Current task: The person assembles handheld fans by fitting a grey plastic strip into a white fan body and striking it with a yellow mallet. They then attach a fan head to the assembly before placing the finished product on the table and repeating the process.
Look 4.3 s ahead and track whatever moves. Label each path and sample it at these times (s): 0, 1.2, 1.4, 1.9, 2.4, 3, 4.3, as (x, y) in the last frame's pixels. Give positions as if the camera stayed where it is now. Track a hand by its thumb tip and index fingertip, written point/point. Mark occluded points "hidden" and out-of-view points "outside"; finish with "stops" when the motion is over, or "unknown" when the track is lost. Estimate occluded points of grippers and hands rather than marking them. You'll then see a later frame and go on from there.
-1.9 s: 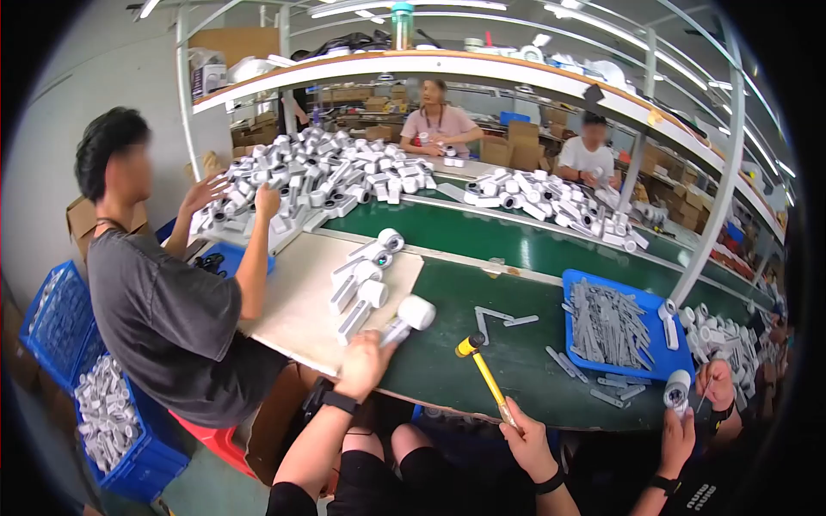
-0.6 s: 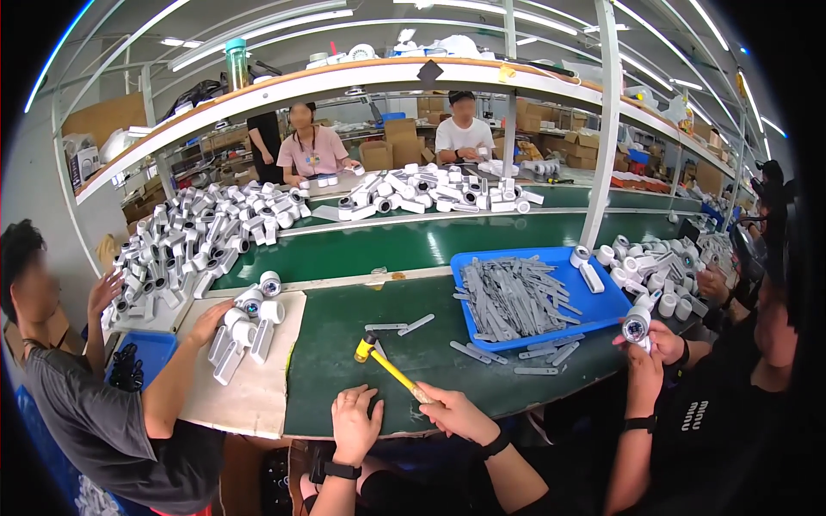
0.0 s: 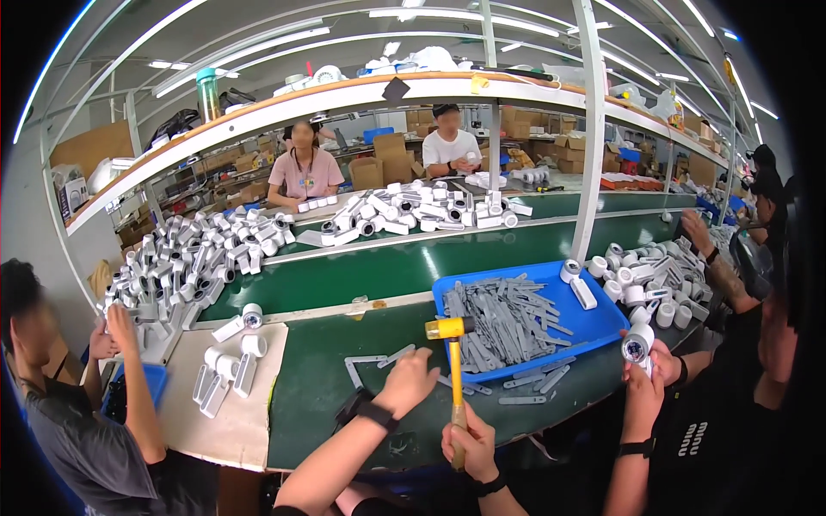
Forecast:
yellow mallet: (456, 374) (481, 374) (470, 376) (456, 381) (541, 383) (475, 404) (381, 434)
white handheld fan: (638, 348) (638, 348) (638, 348) (638, 348) (503, 409) (405, 415) (355, 413)
left hand: (437, 369)/(430, 353) (485, 337)/(463, 310) (473, 325)/(458, 306) (474, 332)/(462, 310) (502, 413)/(507, 387) (389, 439)/(408, 430) (347, 436)/(335, 424)
right hand: (451, 431)/(455, 395) (472, 429)/(478, 395) (463, 432)/(468, 400) (452, 437)/(459, 404) (517, 439)/(531, 406) (471, 464)/(476, 430) (425, 473)/(413, 445)

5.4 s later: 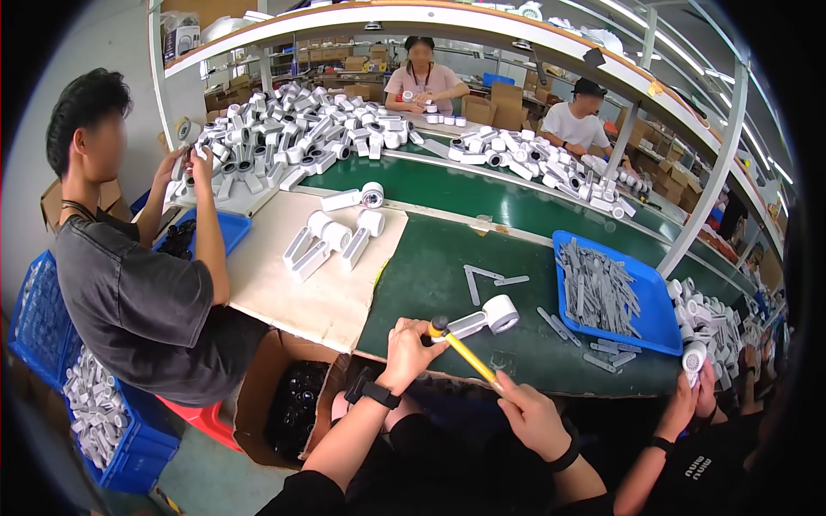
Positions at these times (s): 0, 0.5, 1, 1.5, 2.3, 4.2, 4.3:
yellow mallet: (469, 356) (502, 338) (498, 334) (507, 337) (487, 342) (454, 297) (455, 295)
white handheld fan: (480, 320) (450, 310) (412, 300) (408, 302) (417, 298) stops
grey plastic strip: (463, 325) (458, 332) (458, 332) (468, 331) (403, 302) stops
left hand: (445, 343)/(435, 328) (419, 317)/(421, 306) (379, 313)/(366, 308) (464, 334)/(462, 331) (398, 304)/(401, 293) stops
right hand: (506, 402)/(504, 370) (514, 398)/(521, 362) (511, 393)/(518, 358) (515, 398)/(523, 364) (502, 400)/(507, 370) (483, 356)/(477, 324) (482, 357)/(477, 325)

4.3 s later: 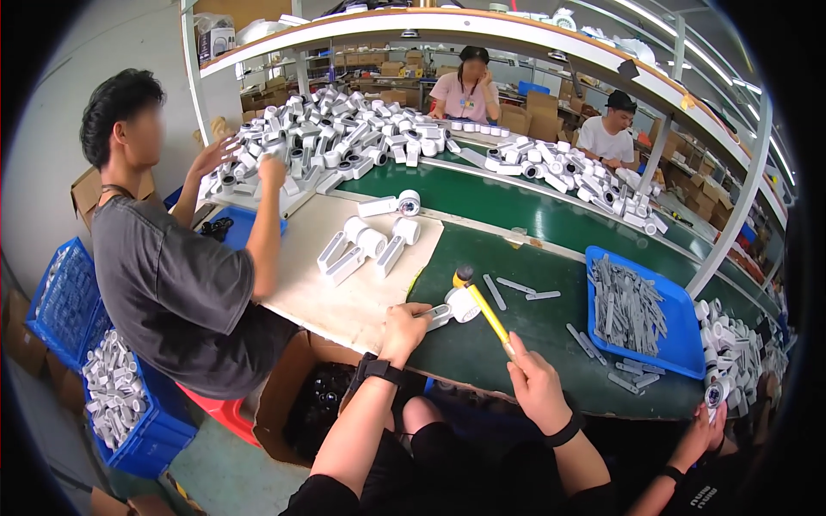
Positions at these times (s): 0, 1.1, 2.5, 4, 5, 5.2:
yellow mallet: (485, 310) (469, 320) (442, 342) (549, 340) (513, 379) (521, 377)
white handheld fan: (449, 310) (446, 309) (448, 309) (404, 289) (375, 272) (375, 272)
grey plastic strip: (435, 313) (427, 316) (432, 315) (386, 298) (356, 280) (356, 280)
white handheld fan: (714, 397) (714, 397) (714, 397) (714, 397) (714, 397) (513, 319)
left hand: (428, 315)/(425, 306) (431, 326)/(421, 317) (422, 336)/(411, 323) (389, 316)/(377, 305) (473, 356)/(462, 313) (466, 330)/(471, 290)
right hand: (507, 373)/(506, 341) (500, 380)/(499, 346) (480, 386)/(474, 354) (555, 397)/(568, 364) (519, 431)/(531, 400) (521, 431)/(533, 399)

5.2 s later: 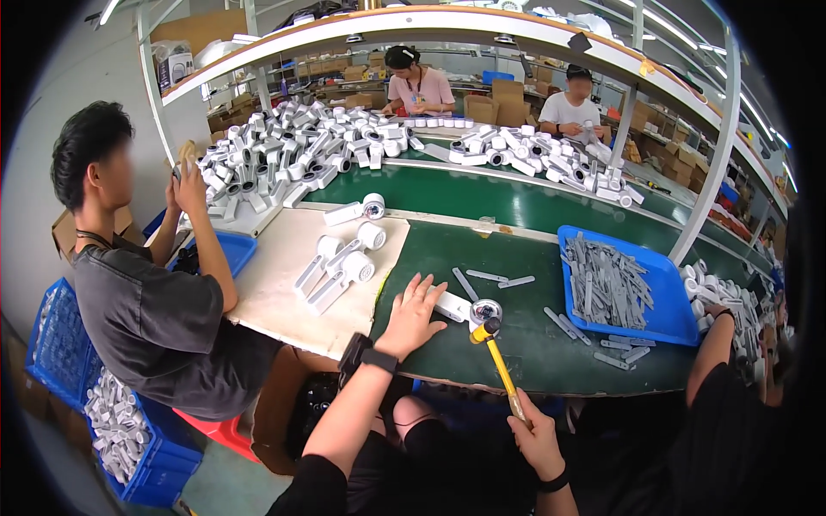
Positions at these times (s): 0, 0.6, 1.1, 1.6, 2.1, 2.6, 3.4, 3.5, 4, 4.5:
yellow mallet: (501, 366) (477, 347) (445, 347) (432, 333) (431, 340) (459, 331) (436, 323) (431, 314) (422, 335) (403, 351)
white handheld fan: (467, 311) (430, 318) (432, 318) (423, 320) (425, 321) (420, 321) (392, 311) (391, 314) (396, 314) (398, 312)
left hand: (441, 325)/(439, 286) (419, 339)/(408, 328) (419, 339)/(405, 326) (404, 347)/(388, 338) (404, 348)/(391, 338) (403, 341)/(393, 329) (394, 335)/(382, 326) (393, 335)/(383, 328) (395, 341)/(379, 329) (388, 348)/(373, 343)
right hand: (507, 421)/(516, 387) (500, 406)/(505, 369) (482, 393)/(478, 359) (470, 395)/(460, 363) (468, 398)/(459, 367) (488, 389)/(489, 353) (474, 374)/(469, 339) (469, 372)/(465, 338) (460, 382)/(452, 352) (451, 400)/(439, 368)

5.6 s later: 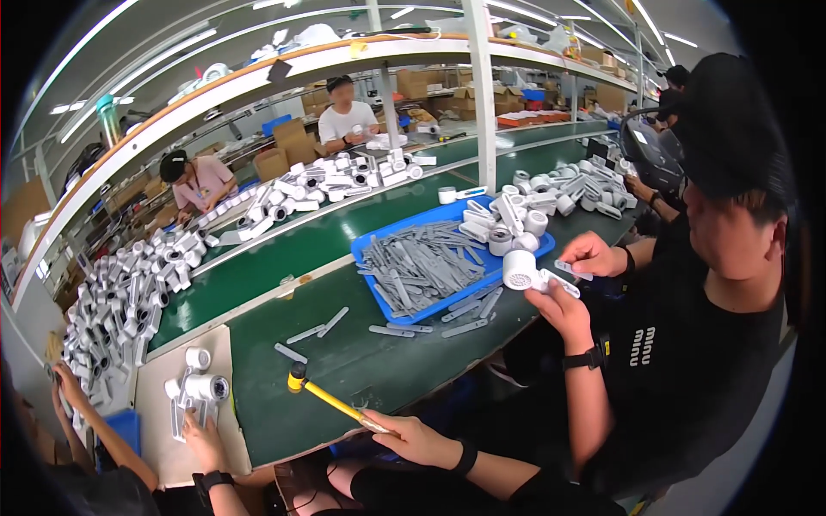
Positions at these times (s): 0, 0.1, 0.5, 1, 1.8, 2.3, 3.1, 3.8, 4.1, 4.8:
yellow mallet: (330, 400) (324, 396) (304, 381) (290, 382) (296, 376) (299, 374) (298, 377) stops
left hand: (207, 419)/(193, 409) (202, 407)/(189, 396) (248, 407)/(239, 403) (261, 424)/(264, 443) (267, 426)/(272, 443) stops
right hand: (375, 438)/(362, 408) (368, 435)/(354, 404) (348, 423)/(335, 390) (333, 419)/(317, 393) stops

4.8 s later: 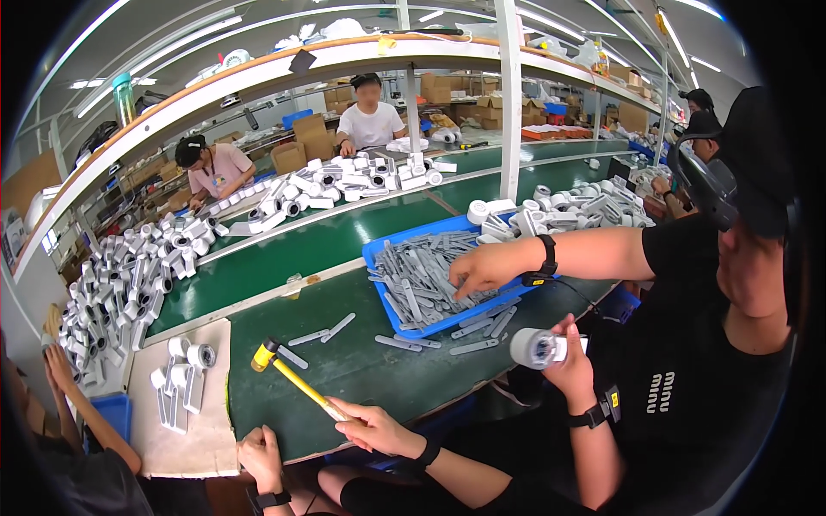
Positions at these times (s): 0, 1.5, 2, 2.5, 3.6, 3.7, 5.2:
yellow mallet: (297, 381) (466, 374) (469, 358) (434, 358) (485, 336) (491, 337) (347, 395)
white handheld fan: hidden (505, 254) (497, 255) (317, 269) (248, 370) stops
white handheld fan: (546, 348) (546, 348) (546, 348) (546, 348) (440, 362) (439, 359) (364, 372)
left hand: (264, 427)/(266, 443) (491, 259)/(497, 253) (481, 263)/(483, 241) (321, 300)/(309, 295) (455, 373)/(444, 360) (478, 381)/(463, 365) (312, 418)/(298, 408)
right hand: (340, 427)/(327, 397) (575, 326)/(575, 325) (500, 366)/(504, 344) (492, 328)/(464, 332) (481, 411)/(482, 372) (488, 409)/(490, 370) (400, 439)/(379, 410)

